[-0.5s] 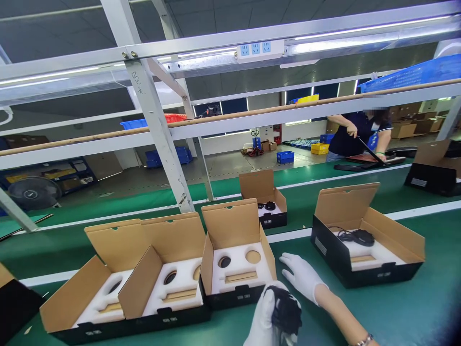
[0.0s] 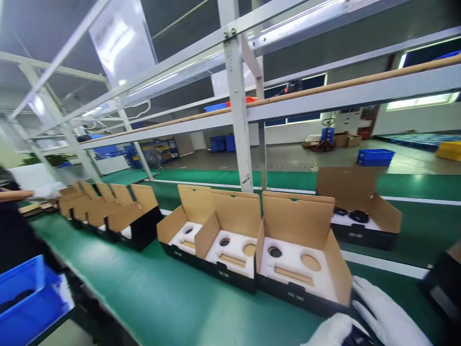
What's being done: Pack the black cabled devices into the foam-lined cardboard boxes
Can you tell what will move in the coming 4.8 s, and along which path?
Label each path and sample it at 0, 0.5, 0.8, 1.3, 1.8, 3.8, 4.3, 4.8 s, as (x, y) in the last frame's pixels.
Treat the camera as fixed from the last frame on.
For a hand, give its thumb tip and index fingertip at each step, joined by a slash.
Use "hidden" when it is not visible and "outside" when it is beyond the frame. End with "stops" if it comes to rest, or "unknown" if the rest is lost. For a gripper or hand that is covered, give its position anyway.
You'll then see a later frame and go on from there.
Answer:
black round device with cable: (356, 337) (342, 329) (343, 327) (373, 334) (373, 338) outside (369, 234) (356, 262)
left hand: (344, 315)/(360, 334) (315, 290)/(352, 321) (318, 288)/(358, 302) (344, 318)/(391, 333) (335, 311)/(380, 324) unknown

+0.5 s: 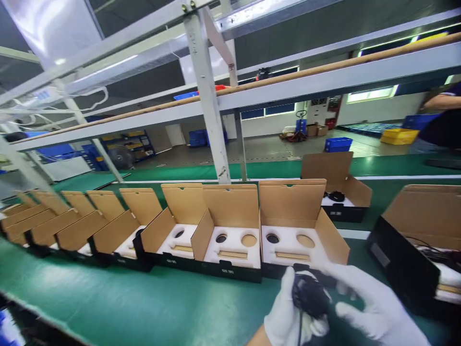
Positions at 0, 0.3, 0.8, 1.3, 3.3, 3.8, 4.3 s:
black round device with cable: (310, 294) (311, 292) (332, 293) (332, 296) outside (329, 211) (321, 236)
left hand: (289, 267)/(318, 286) (291, 264)/(322, 269) (311, 285)/(345, 288) (304, 281)/(338, 283) unknown
right hand: (328, 310)/(319, 272) (322, 309)/(307, 269) (337, 298)/(317, 269) (344, 332)/(315, 262) outside/(334, 320) (324, 218)/(329, 199) (314, 241)/(316, 235)

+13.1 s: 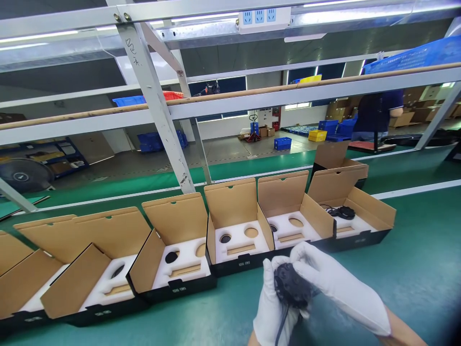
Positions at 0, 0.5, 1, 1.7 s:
black round device with cable: (292, 285) (290, 292) (292, 293) (294, 308)
left hand: (267, 256)/(293, 268) (264, 257)/(292, 273) (270, 261)/(297, 274) (272, 279)/(297, 288)
right hand: (290, 260)/(297, 270) (309, 277)/(300, 263) (312, 317)/(290, 295) (323, 332)/(307, 317)

